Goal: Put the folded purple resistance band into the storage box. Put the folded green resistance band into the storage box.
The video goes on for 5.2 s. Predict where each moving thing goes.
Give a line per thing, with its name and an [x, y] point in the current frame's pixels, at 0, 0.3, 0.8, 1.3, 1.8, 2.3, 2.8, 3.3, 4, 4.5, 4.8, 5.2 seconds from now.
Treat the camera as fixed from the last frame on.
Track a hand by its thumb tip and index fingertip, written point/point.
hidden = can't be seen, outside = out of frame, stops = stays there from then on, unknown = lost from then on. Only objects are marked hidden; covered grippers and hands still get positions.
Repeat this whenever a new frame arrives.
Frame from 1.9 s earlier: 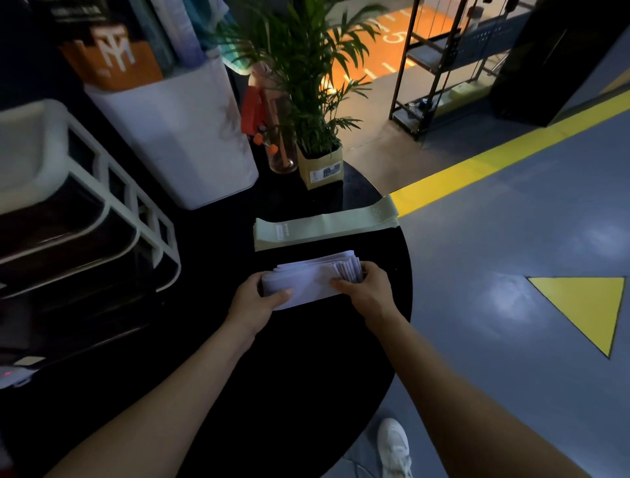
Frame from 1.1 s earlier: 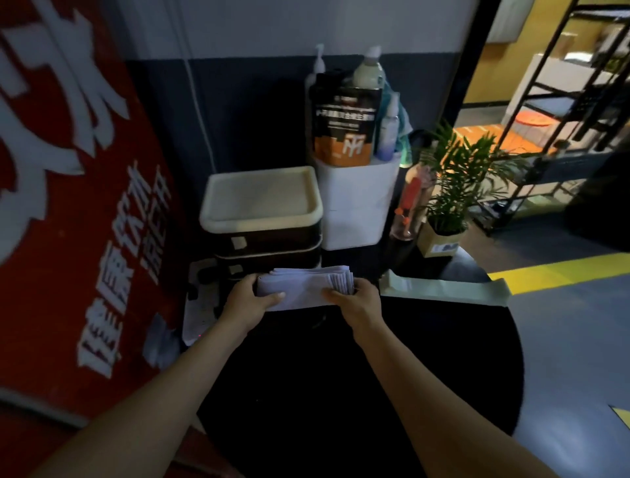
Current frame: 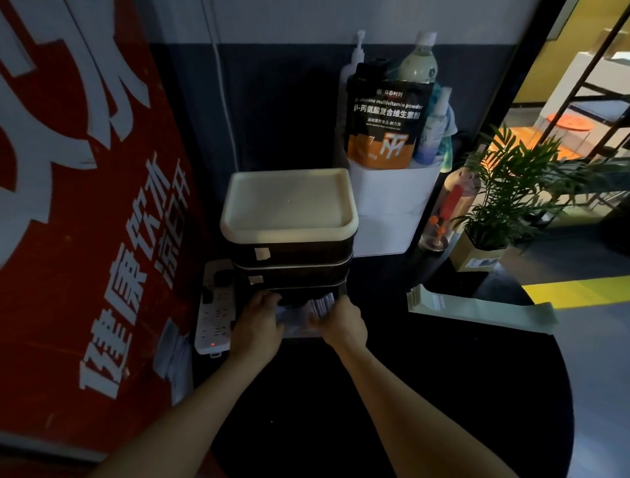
folded purple resistance band: [295, 314] [288, 317] [296, 316] [295, 299] [295, 291] hidden hidden hidden hidden hidden hidden hidden
dark translucent storage drawer: [290, 317] [290, 317] [297, 325] [297, 310] [296, 303] [297, 297] [302, 298] stops
dark translucent storage drawer: hidden hidden hidden hidden hidden [300, 313] [300, 313] [300, 313] [305, 314] [308, 334] [306, 343] [303, 341]
left hand: [282, 316]/[277, 290] [305, 344]/[311, 307] [297, 346]/[316, 329] [298, 316]/[317, 305] [260, 305]/[248, 274] [267, 299]/[240, 269] [272, 301]/[244, 275] [266, 299]/[246, 278] [278, 314]/[254, 297] [271, 345]/[249, 331] [268, 358]/[247, 344] [293, 363]/[278, 349]
right hand: [312, 315]/[332, 309] [321, 313]/[332, 314] [340, 339]/[346, 311] [338, 315]/[343, 295] [331, 299]/[343, 283] [330, 296]/[341, 269] [334, 295]/[344, 273] [334, 296]/[345, 270] [331, 308]/[339, 289] [343, 332]/[355, 316] [345, 348]/[360, 331] [363, 348]/[376, 333]

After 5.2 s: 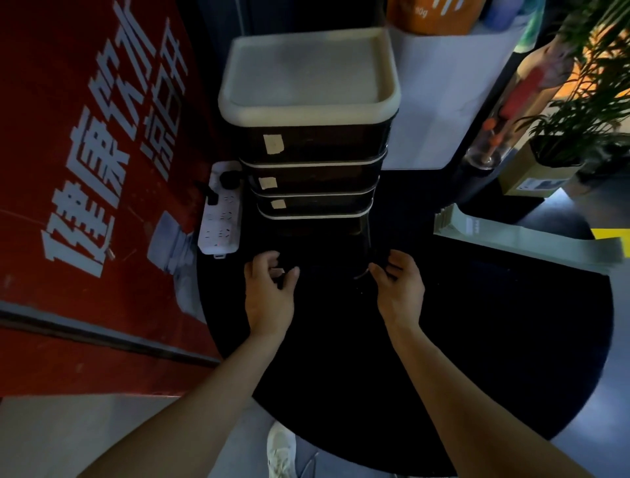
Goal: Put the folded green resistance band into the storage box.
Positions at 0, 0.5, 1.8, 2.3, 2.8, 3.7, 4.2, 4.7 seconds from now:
green resistance band: [527, 242] [527, 242] [523, 239] [516, 229] [523, 232] [523, 244] [529, 246] [532, 253]
left hand: [294, 267]/[280, 252] [429, 234]/[419, 223] [470, 209]/[459, 208] [489, 180]/[487, 197] [507, 223]/[492, 216] [521, 242]/[476, 237] [520, 250]/[500, 237] [517, 263]/[496, 241]
right hand: [374, 262]/[393, 248] [475, 247]/[480, 236] [506, 240]/[504, 232] [486, 213]/[484, 211] [556, 216]/[564, 219] [562, 242]/[562, 252] [568, 252]/[563, 251] [578, 263]/[575, 252]

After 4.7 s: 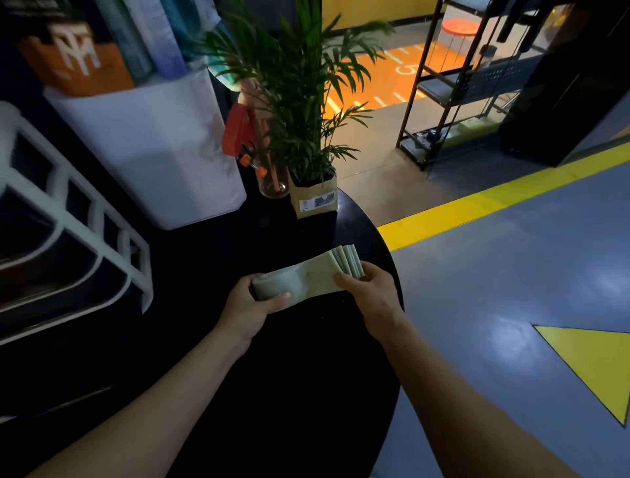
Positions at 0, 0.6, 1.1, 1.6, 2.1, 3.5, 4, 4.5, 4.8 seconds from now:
green resistance band: [308, 277] [114, 336] [33, 365] [59, 359] [36, 363] [56, 342] [64, 332] [63, 327] [58, 326]
dark translucent storage drawer: [59, 370] [59, 370] [59, 370] [59, 370] [59, 370] [69, 355] [79, 343] [79, 336] [78, 333]
left hand: [290, 295]/[272, 276] [81, 370]/[66, 334] [4, 393]/[6, 367] [22, 382]/[2, 372] [32, 395]/[51, 356] unknown
right hand: [337, 277]/[339, 263] [141, 344]/[148, 322] [37, 369]/[58, 355] [64, 354]/[97, 345] [60, 354]/[94, 344] [85, 342]/[59, 314] [99, 339]/[76, 305] [98, 330]/[89, 307] [99, 329]/[100, 296]

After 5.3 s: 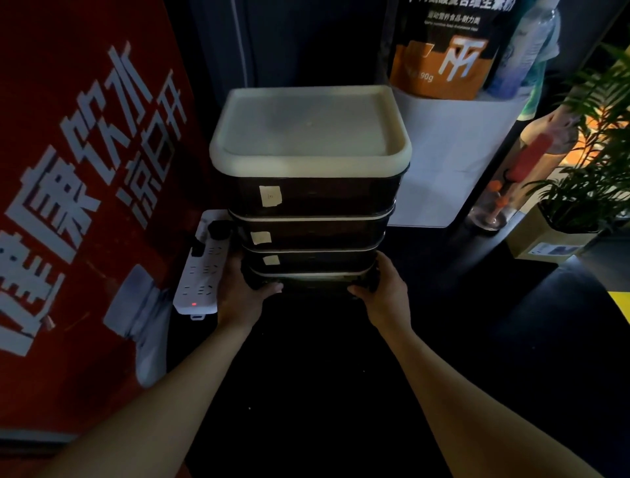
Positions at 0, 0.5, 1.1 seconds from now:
dark translucent storage drawer: [315, 290] [312, 284] [311, 276]
left hand: [280, 283]/[248, 246] [278, 277]/[247, 249] [276, 267]/[252, 247]
right hand: [351, 288]/[366, 251] [350, 278]/[367, 253] [344, 269]/[352, 246]

